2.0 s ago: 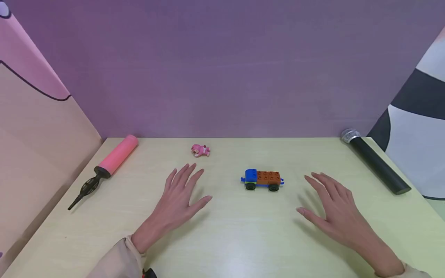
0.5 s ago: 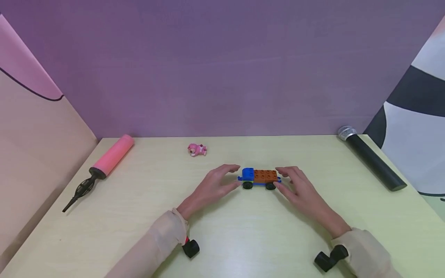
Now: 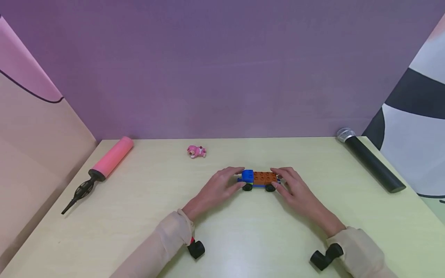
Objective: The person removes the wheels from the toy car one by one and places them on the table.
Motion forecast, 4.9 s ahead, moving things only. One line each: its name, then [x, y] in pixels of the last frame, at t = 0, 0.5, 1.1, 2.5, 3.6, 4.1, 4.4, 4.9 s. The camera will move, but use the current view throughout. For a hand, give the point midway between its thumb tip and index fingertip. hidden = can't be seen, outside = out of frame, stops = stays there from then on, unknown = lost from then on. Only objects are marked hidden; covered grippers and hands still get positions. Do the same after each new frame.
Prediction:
blue and orange toy car: [259, 179] [259, 179] [259, 176] [248, 189] [249, 192] stops
small black toy wheel: [270, 188] [269, 188] [270, 185] hidden [259, 178] stops
small black toy wheel: [247, 188] [246, 188] [246, 185] hidden [257, 205] stops
left hand: [252, 175] [253, 174] [252, 172] [262, 182] stops
right hand: [278, 176] [277, 176] [279, 174] [267, 185] [264, 177] stops

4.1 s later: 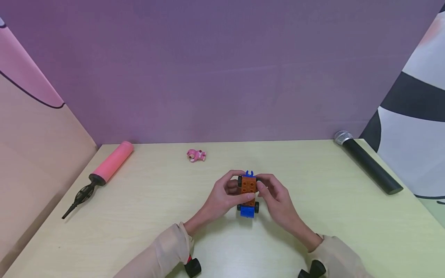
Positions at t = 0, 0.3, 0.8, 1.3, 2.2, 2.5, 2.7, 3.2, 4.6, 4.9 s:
small black toy wheel: [259, 181] [258, 181] [260, 181] [261, 182] [260, 181] [260, 183] [260, 181] [259, 181] [265, 180] [268, 178]
left hand: [258, 182] [258, 182] [259, 182] [259, 182] [259, 182] [259, 182] [258, 181] [258, 181] [251, 179] [249, 178]

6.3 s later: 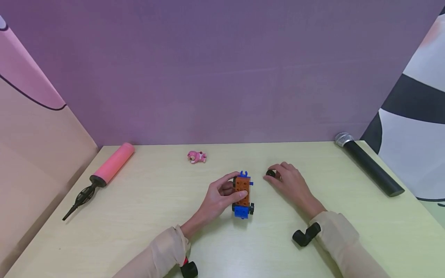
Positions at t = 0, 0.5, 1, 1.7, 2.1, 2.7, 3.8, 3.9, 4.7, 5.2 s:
blue and orange toy car: [242, 195] [241, 195] [241, 194] [240, 193] [239, 192] [240, 189] stops
small black toy wheel: [252, 208] [251, 208] [250, 207] [250, 206] [249, 204] [251, 199] stops
right hand: [274, 173] [274, 172] [279, 171] [257, 194] [255, 199] [256, 196] [259, 193] [259, 193] [259, 197] [259, 198]

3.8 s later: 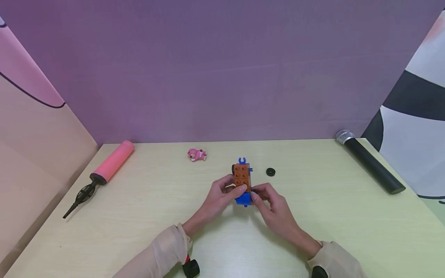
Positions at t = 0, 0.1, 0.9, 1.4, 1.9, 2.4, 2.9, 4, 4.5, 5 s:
small black toy wheel: [253, 192] [254, 192] [254, 194] [254, 196] [255, 197] [255, 198] [253, 195] [256, 195] [267, 187] [273, 183]
right hand: [259, 191] [259, 191] [259, 195] [259, 196] [260, 198] [259, 198] [258, 195] [260, 194] [271, 187] [277, 183]

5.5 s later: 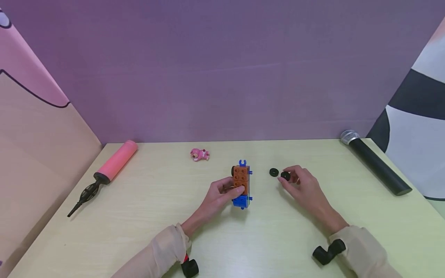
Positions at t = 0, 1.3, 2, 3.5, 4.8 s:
blue and orange toy car: [241, 185] [241, 185] [241, 186] [240, 186] [248, 195]
right hand: [288, 175] [289, 169] [289, 170] [258, 195] [262, 177]

